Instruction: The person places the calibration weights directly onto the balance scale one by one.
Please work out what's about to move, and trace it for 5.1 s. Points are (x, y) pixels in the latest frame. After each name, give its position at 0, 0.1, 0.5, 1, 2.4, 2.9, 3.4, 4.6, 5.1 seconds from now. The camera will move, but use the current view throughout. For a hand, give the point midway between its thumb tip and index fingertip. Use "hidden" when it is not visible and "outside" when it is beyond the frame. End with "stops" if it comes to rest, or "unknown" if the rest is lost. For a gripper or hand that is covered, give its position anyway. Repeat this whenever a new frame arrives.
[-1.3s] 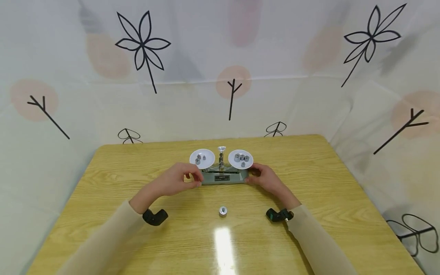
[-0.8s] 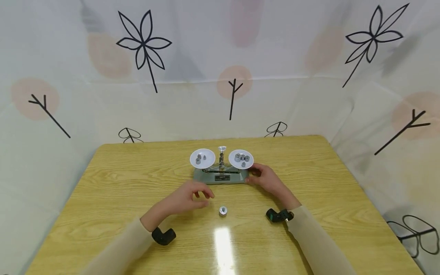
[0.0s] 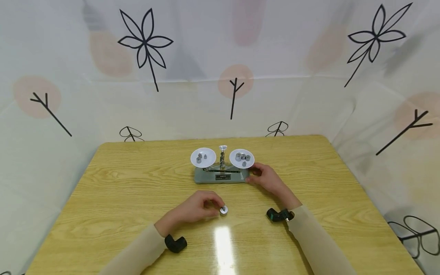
large silver calibration weight: (223, 210) (223, 210) (224, 211) (224, 211) (221, 206) (218, 199) (213, 188) (204, 162) (204, 159)
left hand: (228, 212) (229, 212) (232, 215) (232, 216) (228, 210) (225, 203) (220, 192) (212, 166) (212, 162)

